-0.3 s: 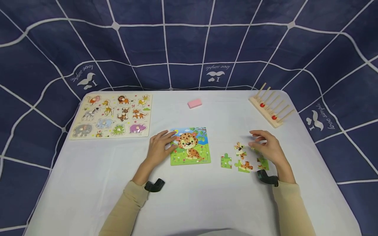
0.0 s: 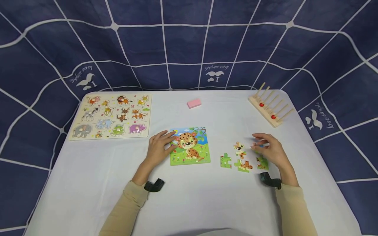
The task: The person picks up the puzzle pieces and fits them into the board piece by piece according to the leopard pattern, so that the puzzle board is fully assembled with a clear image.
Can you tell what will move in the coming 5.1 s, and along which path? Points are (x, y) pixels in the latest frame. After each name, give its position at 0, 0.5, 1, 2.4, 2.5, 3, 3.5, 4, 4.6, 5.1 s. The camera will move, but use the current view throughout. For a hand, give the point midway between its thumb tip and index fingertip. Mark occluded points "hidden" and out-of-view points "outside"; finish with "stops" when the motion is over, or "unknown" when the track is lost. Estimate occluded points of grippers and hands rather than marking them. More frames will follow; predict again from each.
puzzle piece with leopard face: (240, 149) (240, 149) (240, 149) (240, 149) (240, 148) (238, 140) (203, 136) (188, 140) (187, 142) (187, 143)
right hand: (253, 141) (247, 146) (243, 148) (242, 151) (242, 150) (240, 140) (204, 135) (191, 140) (188, 143) (188, 144)

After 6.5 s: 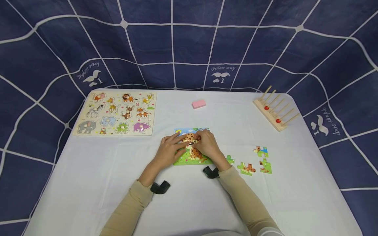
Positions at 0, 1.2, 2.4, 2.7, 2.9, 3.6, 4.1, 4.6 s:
right hand: (191, 144) (258, 140) (271, 150) (269, 150) stops

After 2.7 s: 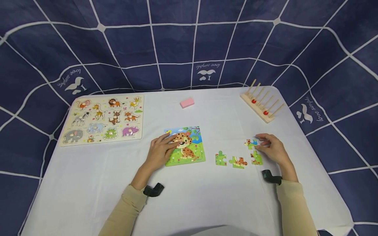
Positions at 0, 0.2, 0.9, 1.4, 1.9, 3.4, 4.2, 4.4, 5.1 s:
blue and green puzzle piece: (252, 143) (252, 143) (252, 144) (253, 143) (253, 143) (231, 132) (195, 139) (194, 140) (194, 142)
right hand: (257, 142) (257, 143) (256, 143) (256, 144) (256, 143) (235, 129) (194, 138) (193, 139) (192, 141)

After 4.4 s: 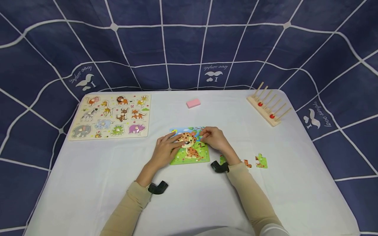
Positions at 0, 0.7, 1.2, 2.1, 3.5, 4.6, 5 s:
left hand: (181, 145) (181, 145) (180, 145) (177, 144) (173, 144) stops
right hand: (199, 139) (197, 141) (197, 142) (199, 144) (231, 142) (232, 157) (228, 159)

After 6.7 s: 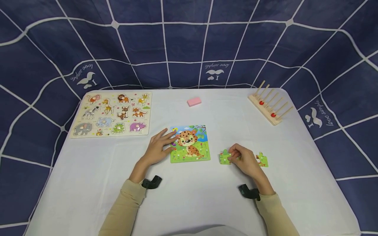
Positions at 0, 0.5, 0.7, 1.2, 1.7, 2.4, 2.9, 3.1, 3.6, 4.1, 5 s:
green grass corner puzzle piece: (225, 157) (218, 149) (207, 148) (187, 151) (180, 153) stops
right hand: (228, 158) (221, 147) (210, 146) (187, 148) (180, 151) (179, 152) (179, 152) (182, 149) (212, 148) (244, 153) (247, 160)

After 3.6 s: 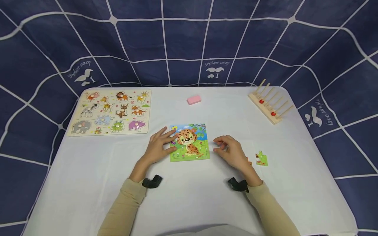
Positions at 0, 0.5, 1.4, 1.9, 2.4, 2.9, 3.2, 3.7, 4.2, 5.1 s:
puzzle piece with leopard body and paws: (243, 162) (243, 162) (243, 161) (244, 162) (244, 162) (244, 162) (243, 160) (235, 151) (203, 148) (190, 151)
right hand: (212, 147) (244, 152) (247, 159) (245, 161) (244, 163) (245, 164) (247, 161) (237, 149) (204, 145) (189, 150)

